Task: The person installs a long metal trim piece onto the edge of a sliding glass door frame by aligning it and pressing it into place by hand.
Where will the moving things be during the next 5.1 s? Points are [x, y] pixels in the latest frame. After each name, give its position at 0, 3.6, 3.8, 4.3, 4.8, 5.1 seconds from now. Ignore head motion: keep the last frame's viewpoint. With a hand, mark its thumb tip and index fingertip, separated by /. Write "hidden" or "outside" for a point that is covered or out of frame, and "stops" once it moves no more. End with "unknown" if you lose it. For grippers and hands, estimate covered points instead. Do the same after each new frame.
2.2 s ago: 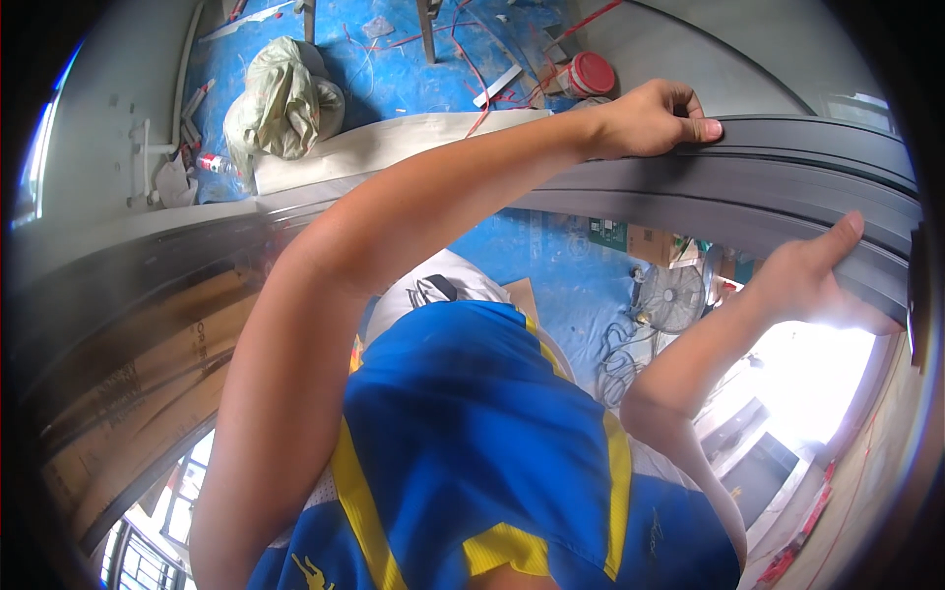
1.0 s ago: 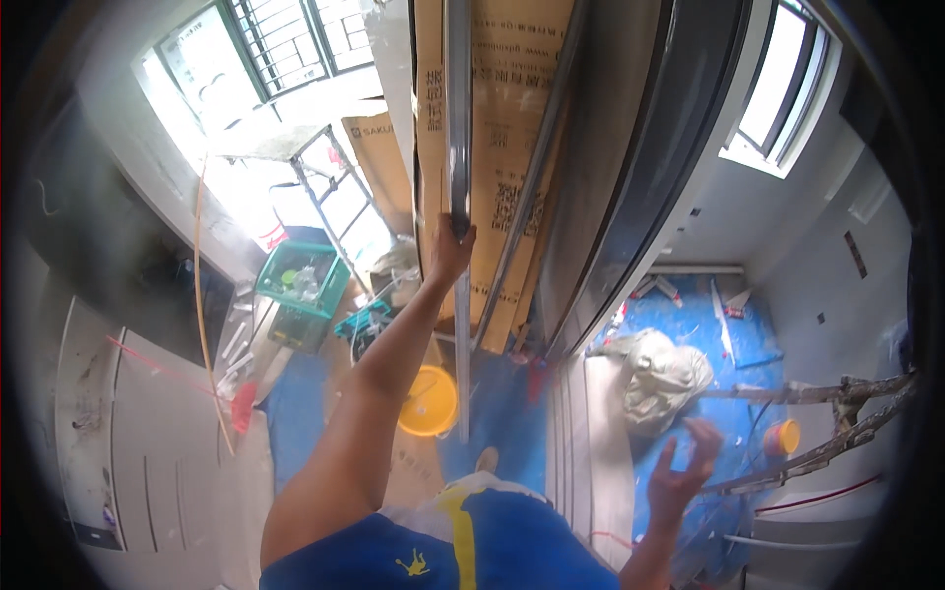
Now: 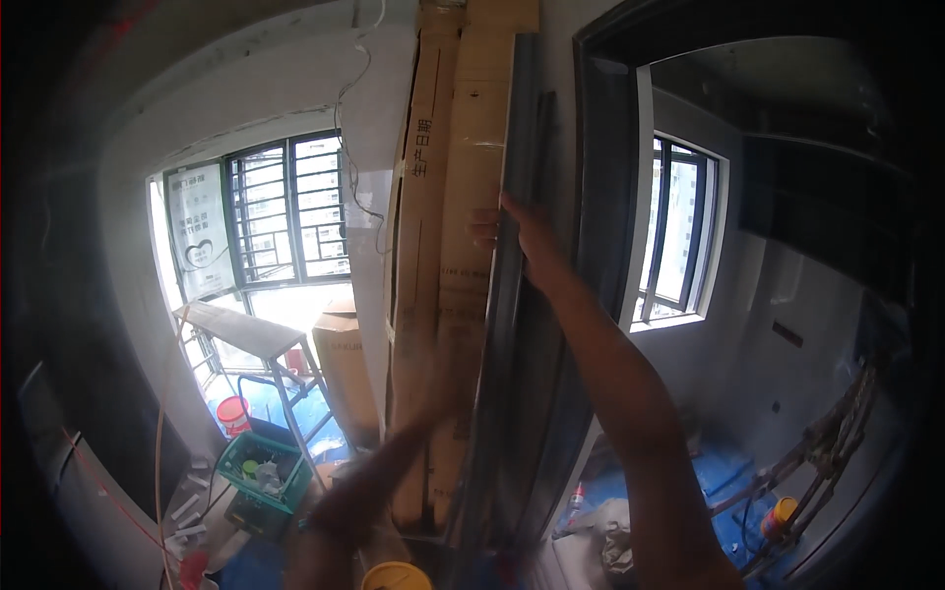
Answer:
long gray metal trim strip: [499, 310] [454, 508] [349, 548] [371, 552] [382, 545] [406, 581]
clear plastic protective film: hidden [387, 575] outside outside outside outside
left hand: [473, 340]/[475, 325] outside/[381, 586] outside outside outside/[326, 589] outside

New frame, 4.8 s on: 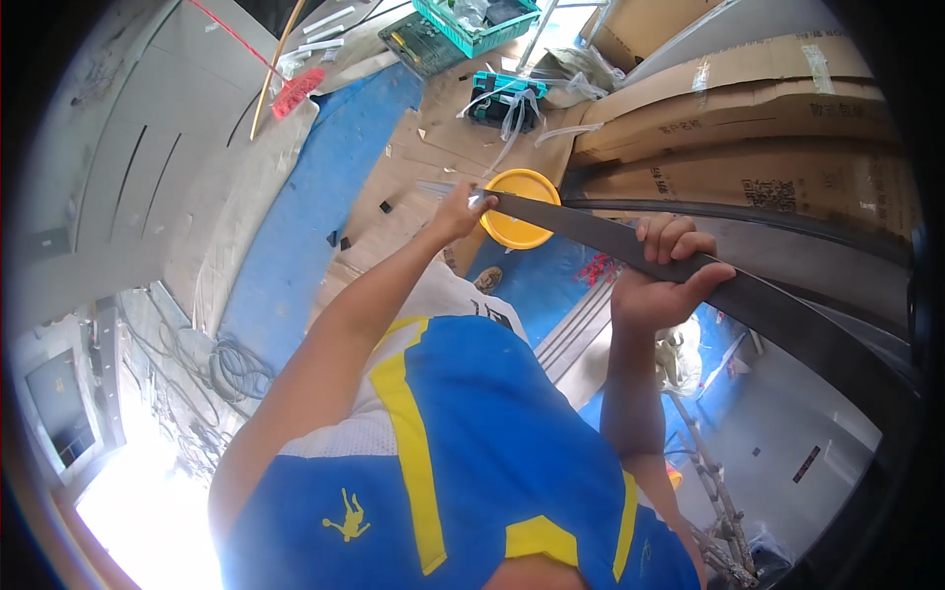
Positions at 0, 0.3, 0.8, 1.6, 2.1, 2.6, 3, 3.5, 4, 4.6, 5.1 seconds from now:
long gray metal trim strip: [642, 248] [627, 279] [546, 257] [498, 211] [466, 190] [513, 166] [560, 186] [553, 197] [519, 240] [567, 271] [573, 430]
clear plastic protective film: [475, 199] [406, 171] [333, 125] [466, 101] [287, 136] [221, 163] [411, 76] [407, 198] [407, 198] [407, 198] hidden
left hand: [495, 202]/[474, 183] [409, 165]/[409, 165] [359, 138]/[340, 137] [359, 27]/[354, 22] unknown
right hand: [732, 277]/[677, 257] [610, 253]/[557, 226] [598, 270]/[572, 247] [528, 244]/[535, 243] [531, 246]/[536, 239] [571, 239]/[574, 234] [596, 253]/[602, 244] [592, 254]/[597, 246] [539, 260]/[563, 275] [632, 315]/[612, 293] [652, 562]/[650, 521]

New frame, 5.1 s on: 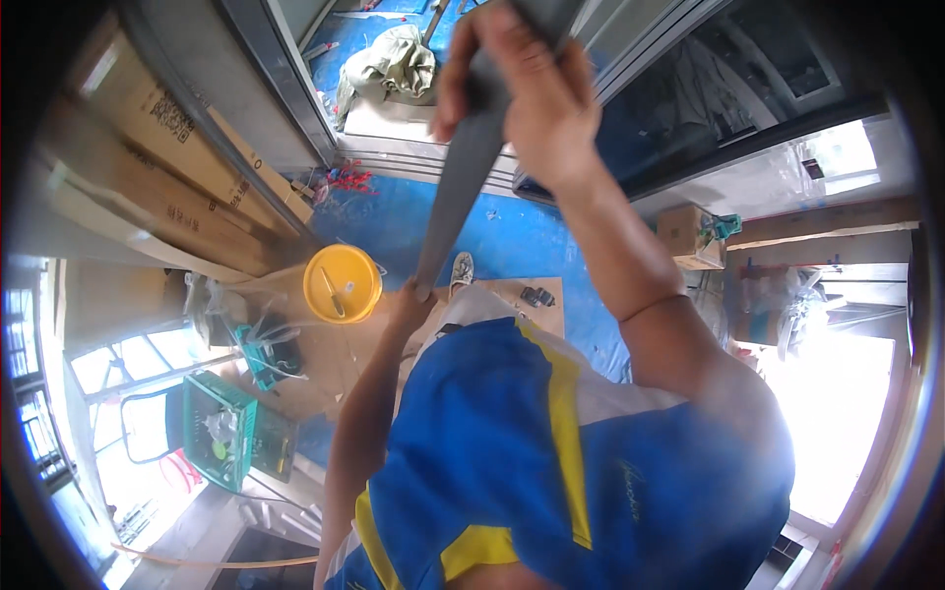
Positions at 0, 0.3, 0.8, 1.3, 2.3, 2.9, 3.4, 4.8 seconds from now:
long gray metal trim strip: [471, 147] [553, 70] [619, 13] [752, 20] [818, 86] [803, 53] [803, 32] hidden
left hand: [435, 290]/[424, 278] [504, 169]/[486, 152] [541, 108]/[533, 81] [549, 110]/[546, 93] [573, 134]/[583, 126] [566, 125]/[569, 125] [572, 124]/[566, 126] [666, 51]/[683, 26]
right hand: [500, 14]/[459, 52] outside outside outside unknown

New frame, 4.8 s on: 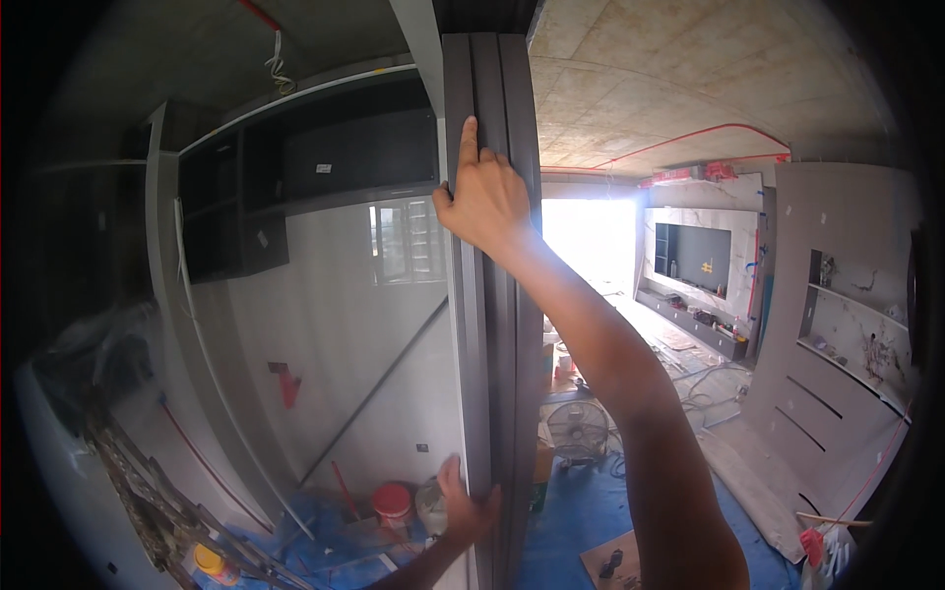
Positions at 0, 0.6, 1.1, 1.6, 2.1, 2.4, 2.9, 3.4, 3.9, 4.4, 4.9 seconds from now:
long gray metal trim strip: [472, 302] [481, 301] [497, 280] [503, 275] [497, 262] [491, 287] [482, 291] [486, 286] [468, 298] [476, 310] [469, 324]
left hand: [494, 488]/[454, 461] [500, 351]/[457, 304] [517, 350]/[472, 303] [516, 347]/[476, 300] [516, 269]/[467, 239] [509, 251]/[463, 224] [504, 249]/[468, 247] [503, 248]/[461, 253] [478, 245]/[449, 254] [482, 243]/[458, 254] [482, 286]/[459, 299]
right hand: [446, 187]/[478, 122] [456, 173]/[491, 114] [468, 102]/[492, 57] [474, 96]/[493, 54] [466, 97]/[485, 53] [467, 101]/[485, 59] [451, 104]/[477, 65] [419, 24]/[433, 47] [358, 36]/[386, 50] [388, 88]/[409, 100] [399, 71]/[435, 91]

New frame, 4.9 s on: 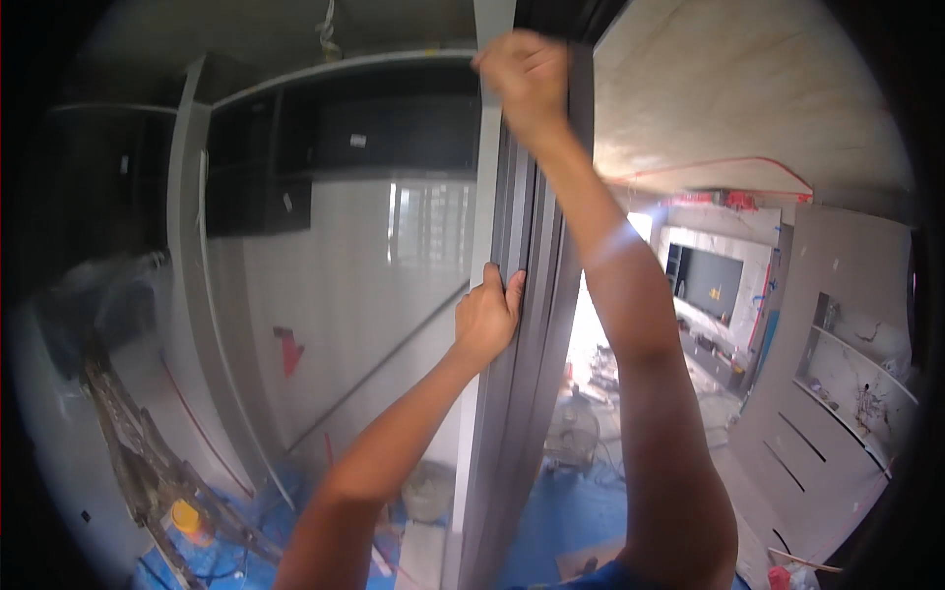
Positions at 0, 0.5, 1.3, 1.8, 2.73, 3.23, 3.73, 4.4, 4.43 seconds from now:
long gray metal trim strip: [505, 310] [514, 366] [534, 425] [568, 468] [534, 541] [518, 560] [520, 572] [536, 462] [540, 455]
dark-framed sliding glass door: [536, 324] [536, 324] [536, 324] [536, 324] [536, 324] [536, 324] [536, 324] [475, 448] [476, 444]
left hand: [516, 277]/[492, 286] [501, 372]/[497, 373] [481, 447]/[489, 468] [510, 472]/[522, 486] [471, 532]/[491, 548] [469, 544]/[484, 559] [486, 568]/[483, 567] [511, 502]/[496, 490] [511, 497]/[496, 483]
right hand: [479, 62]/[510, 87] [500, 267]/[511, 281] [500, 556]/[507, 551] [509, 587]/[501, 587] outside outside outside [534, 527]/[538, 506] [527, 524]/[529, 501]

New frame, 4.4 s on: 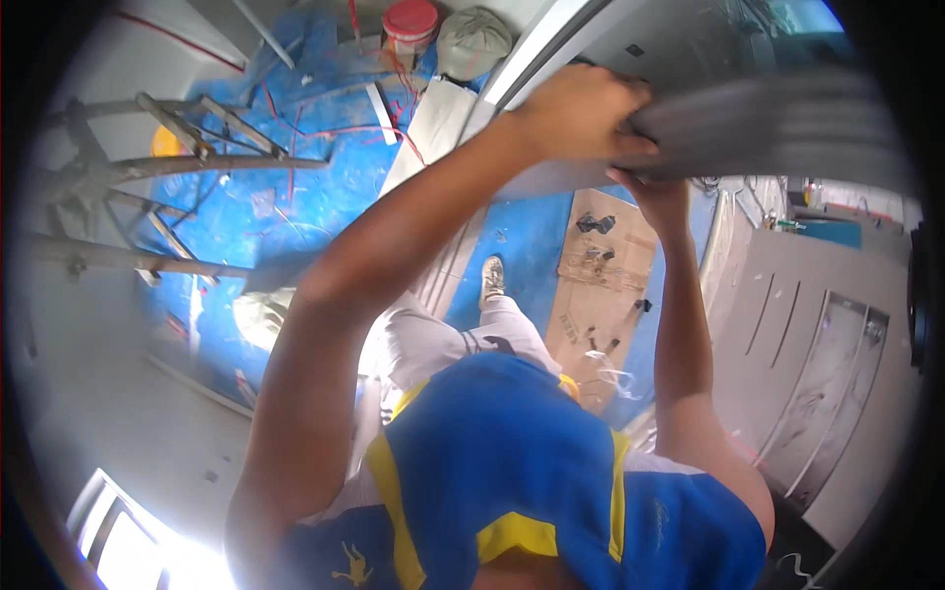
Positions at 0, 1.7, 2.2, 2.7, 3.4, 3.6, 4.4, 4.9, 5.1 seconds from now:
long gray metal trim strip: [701, 118] [549, 239] hidden hidden hidden hidden hidden hidden hidden
long gray metal trim strip: hidden hidden hidden [471, 520] [471, 520] [471, 520] [471, 520] [471, 520] [443, 559]
dark-framed sliding glass door: [701, 66] [621, 214] [590, 202] [441, 238] [389, 372] [401, 409] [393, 490] [365, 513] [319, 534]
left hand: [647, 152]/[631, 111] [608, 239]/[554, 244] [523, 381]/[452, 370] [562, 381]/[535, 407] [538, 373]/[526, 380] [547, 369]/[537, 375] [541, 393]/[539, 392] [535, 399]/[532, 399] [487, 476]/[487, 486]
right hand: [613, 175]/[630, 146] [603, 183]/[599, 177] outside outside [646, 34]/[593, 35] [673, 123]/[607, 102] [498, 494]/[421, 467] [445, 537]/[339, 492] [399, 478]/[334, 445]

